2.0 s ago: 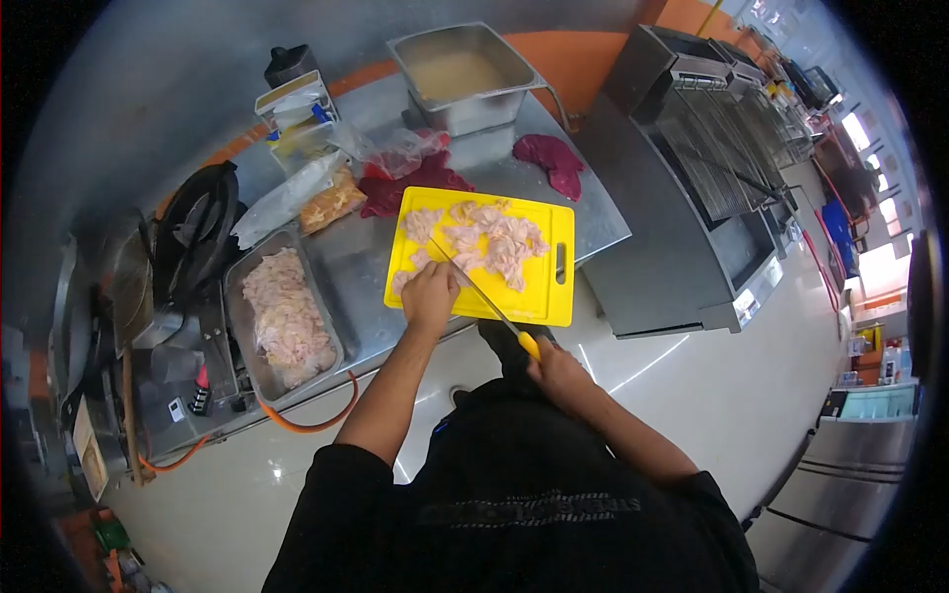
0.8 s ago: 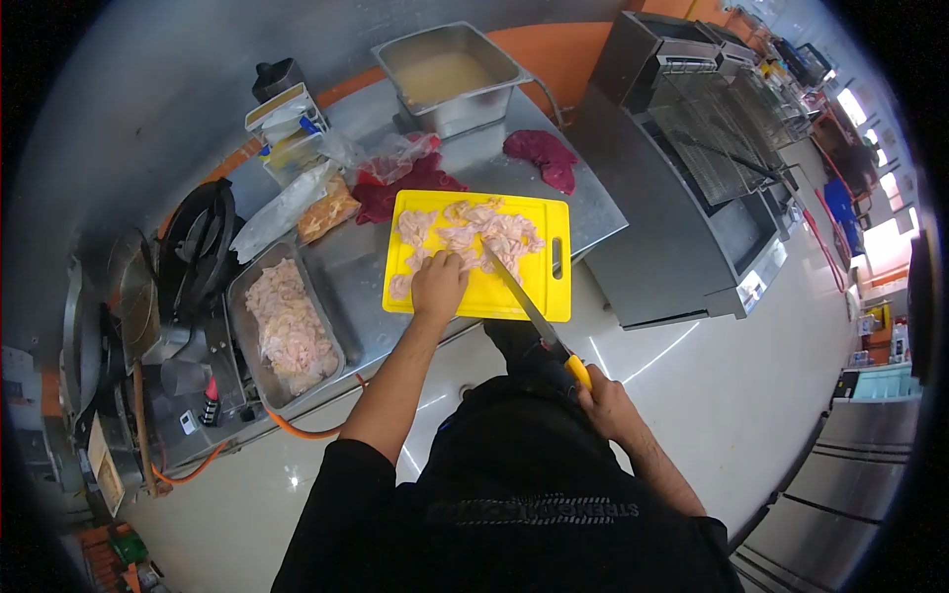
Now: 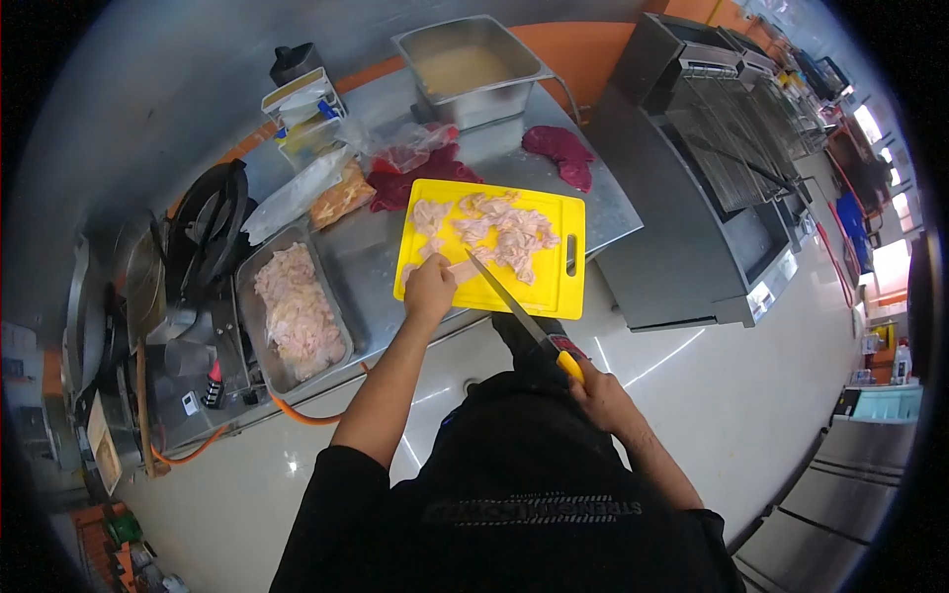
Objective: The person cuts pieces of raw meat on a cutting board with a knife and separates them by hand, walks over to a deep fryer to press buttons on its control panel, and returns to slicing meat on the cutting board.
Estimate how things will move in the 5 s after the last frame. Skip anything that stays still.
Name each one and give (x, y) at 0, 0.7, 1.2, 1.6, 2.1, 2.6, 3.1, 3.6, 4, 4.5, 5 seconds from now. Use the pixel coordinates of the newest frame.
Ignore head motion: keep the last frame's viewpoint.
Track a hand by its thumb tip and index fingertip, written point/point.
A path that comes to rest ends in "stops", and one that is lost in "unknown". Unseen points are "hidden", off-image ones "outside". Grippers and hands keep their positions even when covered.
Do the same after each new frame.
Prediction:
yellow-handled knife: (526, 319) (514, 312) (525, 313) (540, 331) (518, 323) (512, 320) (506, 306) (589, 269) (564, 217) (559, 206) (559, 206)
raw chicken piece: (463, 270) (469, 266) (454, 267) (438, 258) (455, 272) (459, 268) (455, 271) hidden hidden hidden hidden
flat piece of raw chicken skin: hidden hidden hidden hidden hidden hidden hidden hidden hidden (527, 262) (544, 230)
left hand: (449, 270)/(442, 262) (465, 268)/(461, 265) (451, 267)/(446, 266) (449, 241)/(444, 243) (444, 270)/(440, 264) (457, 266)/(451, 264) (454, 273)/(448, 269) (466, 247)/(469, 232) (458, 261)/(460, 250) (446, 252)/(447, 238) (432, 241)/(435, 233)
right hand: (570, 378)/(577, 369) (554, 374)/(561, 366) (566, 368)/(580, 360) (582, 393)/(593, 381) (559, 378)/(570, 373) (550, 379)/(560, 374) (543, 358)/(554, 352) (603, 338)/(612, 332) (584, 273)/(596, 255) (525, 274)/(528, 252) (555, 220)/(543, 214)

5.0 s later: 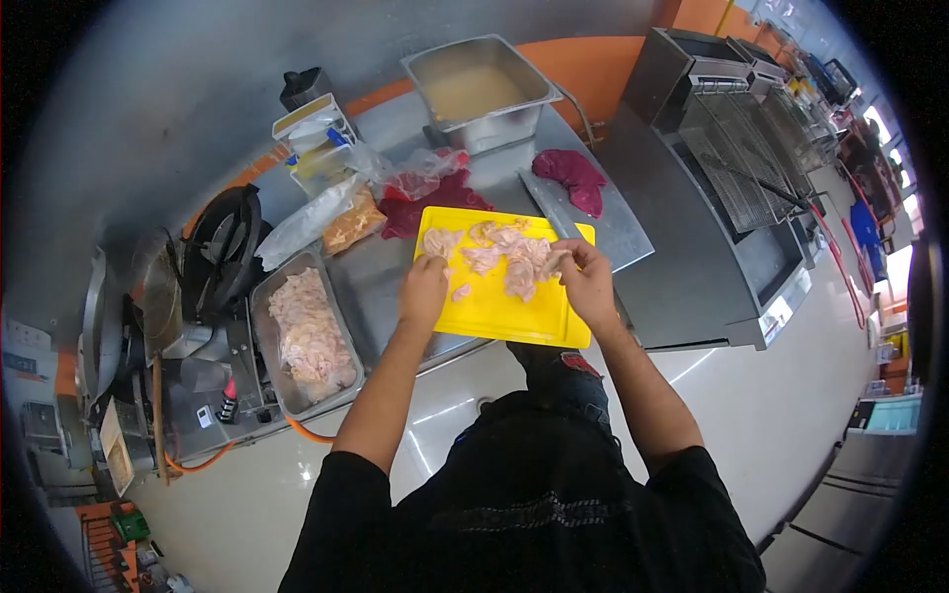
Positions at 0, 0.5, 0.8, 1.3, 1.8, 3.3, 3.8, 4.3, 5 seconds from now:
yellow-handled knife: (565, 227) (565, 227) (565, 227) (565, 227) (565, 227) (565, 227) (571, 241) (587, 255) (559, 346)
flat piece of raw chicken skin: (552, 262) (535, 281) (511, 292) (498, 285) (492, 289) (489, 307) (482, 308) (490, 312) (491, 295)
left hand: (442, 270)/(445, 262) (513, 276)/(515, 267) (490, 273)/(498, 277) (479, 290)/(480, 281) (464, 285)/(465, 280) (458, 294)/(471, 301) (461, 298)/(452, 285) (478, 296)/(479, 291) (471, 295)/(473, 290)
right hand: (562, 252)/(550, 245) (534, 259)/(521, 261) (523, 272)/(519, 278) (516, 265)/(519, 280) (508, 272)/(516, 278) (503, 281)/(507, 273) (589, 306)/(601, 276) (607, 324)/(617, 300) (583, 398)/(584, 373)

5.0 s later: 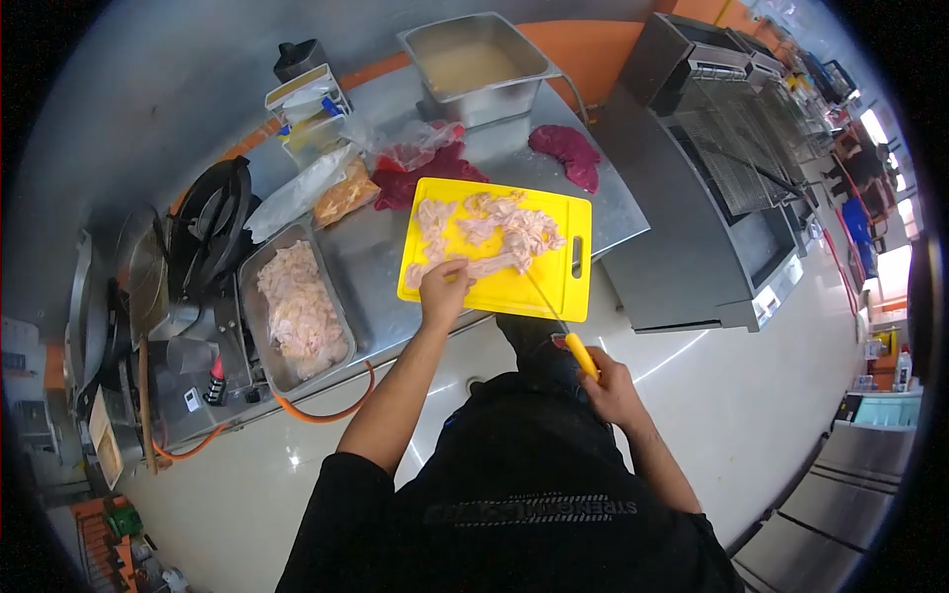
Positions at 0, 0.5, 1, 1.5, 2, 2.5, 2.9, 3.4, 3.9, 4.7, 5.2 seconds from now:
yellow-handled knife: (558, 317) (528, 318) (543, 319) (536, 322) (531, 324) (494, 282) (533, 325) (544, 315) (543, 318) (576, 302) (536, 319)
flat piece of raw chicken skin: (486, 267) (480, 267) (488, 267) (486, 266) (485, 263) (496, 260) (496, 260) (492, 260) (490, 263) (500, 252) (478, 272)
left hand: (467, 266)/(468, 261) (466, 270)/(463, 262) (447, 259)/(449, 251) (471, 278)/(471, 268) (474, 271)/(470, 264) (478, 274)/(475, 272) (431, 234)/(428, 225) (486, 267)/(481, 254) (483, 266)/(478, 259) (506, 265)/(500, 252) (469, 269)/(457, 261)
right hand: (582, 370)/(582, 345) (576, 389)/(581, 365) (582, 388)/(588, 367) (581, 385)/(588, 367) (577, 388)/(584, 373) (534, 339)/(542, 332) (577, 389)/(585, 378) (581, 381)/(590, 371) (581, 385)/(589, 372) (602, 379)/(607, 365) (575, 383)/(582, 375)

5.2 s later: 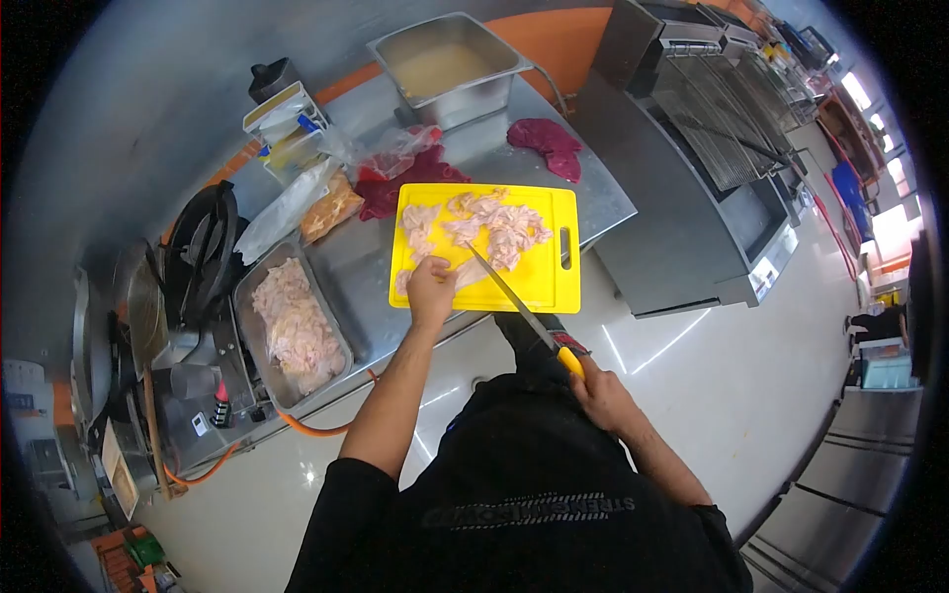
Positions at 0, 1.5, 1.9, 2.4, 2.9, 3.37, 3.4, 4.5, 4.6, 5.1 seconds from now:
yellow-handled knife: (528, 314) (494, 302) (536, 320) (563, 300) (582, 289) (583, 292) (583, 292) (561, 209) (552, 200) (552, 200)
flat piece of raw chicken skin: (467, 273) (474, 268) (474, 268) (476, 272) (434, 241) hidden hidden hidden hidden hidden
pale piece of raw chicken skin: hidden hidden hidden (463, 231) (463, 231) (466, 233) (467, 233) (449, 244) (456, 273) (452, 315)
left hand: (457, 270)/(446, 264) (436, 262)/(433, 258) (433, 248)/(430, 227) (461, 272)/(460, 262) (429, 238)/(430, 225) (454, 230)/(452, 217) (461, 232)/(460, 220) (434, 225)/(444, 213) (457, 262)/(462, 250) (442, 302)/(448, 289)
right hand: (573, 375)/(580, 366) (539, 358)/(548, 348) (583, 382)/(590, 374) (603, 369)/(607, 364) (618, 361)/(620, 360) (618, 362)/(620, 362) (618, 362)/(620, 362) (580, 269)/(592, 248) (555, 274)/(567, 237) (481, 308)/(483, 295)

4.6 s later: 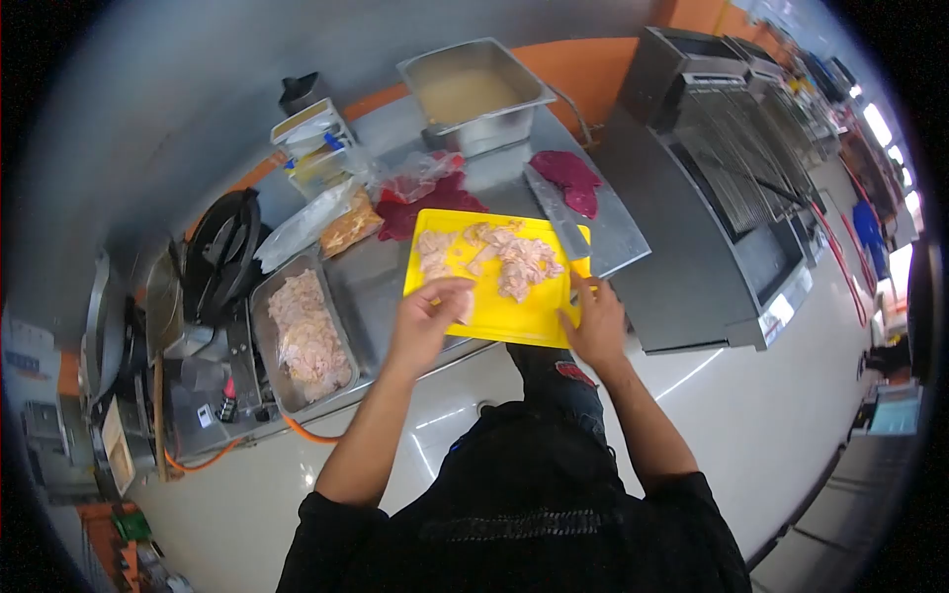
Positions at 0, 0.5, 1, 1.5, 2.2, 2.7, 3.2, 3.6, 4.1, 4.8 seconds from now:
pale piece of raw chicken skin: (461, 304) (455, 343) (460, 341) (454, 348) (464, 335) (473, 332) (463, 333) (466, 317) (481, 301) (495, 300)
left hand: (463, 294)/(469, 282) (447, 329)/(455, 317) (452, 345)/(455, 326) (423, 342)/(419, 332) (447, 330)/(455, 313) (463, 339)/(452, 312) (457, 319)/(456, 321) (448, 302)/(445, 297) (470, 332)/(469, 323) (496, 322)/(490, 305)
right hand: (561, 310)/(575, 274) (483, 340)/(485, 327) (457, 347)/(455, 331) (467, 356)/(468, 358) (473, 309)/(465, 317) (467, 308)/(464, 316) (471, 317)/(474, 308) (485, 302)/(488, 297) (530, 329)/(526, 320) (581, 298)/(588, 270)

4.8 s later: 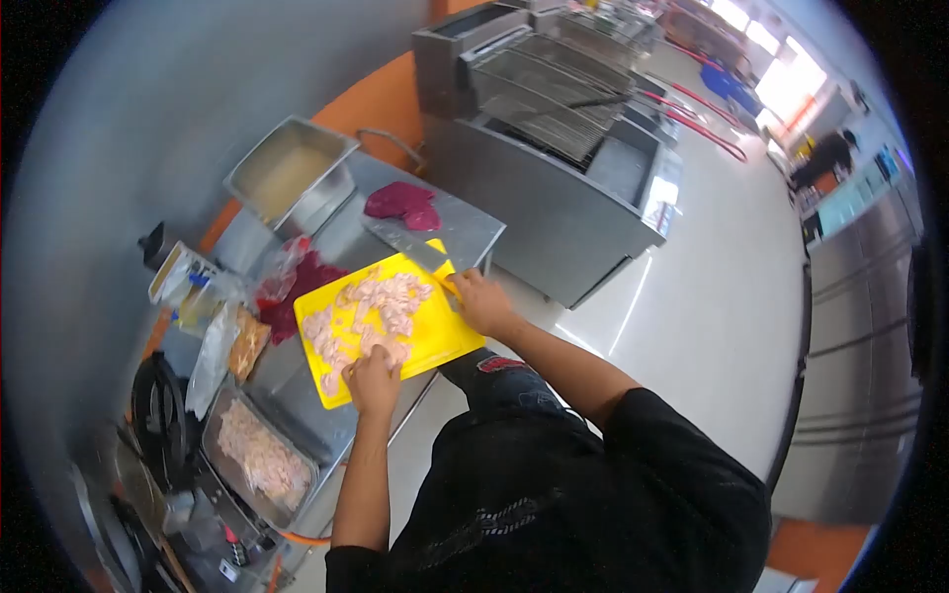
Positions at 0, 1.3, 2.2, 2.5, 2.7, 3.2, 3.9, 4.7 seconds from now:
yellow-handled knife: (424, 255) (431, 266) (424, 377) (404, 371) (384, 361) (436, 383) (460, 357) (444, 364)
left hand: (398, 363)/(385, 351) (369, 353)/(363, 346) (372, 363)/(363, 357) (371, 361)/(368, 360) (374, 364)/(369, 361) (314, 351)/(307, 343) (360, 340)/(357, 339) (333, 354)/(325, 340)
right hand: (459, 301)/(452, 275) (458, 297)/(461, 286) (493, 402)/(496, 389) (464, 401)/(471, 391) (440, 391)/(447, 379) (503, 410)/(510, 395) (520, 399)/(524, 386) (504, 399)/(508, 385)

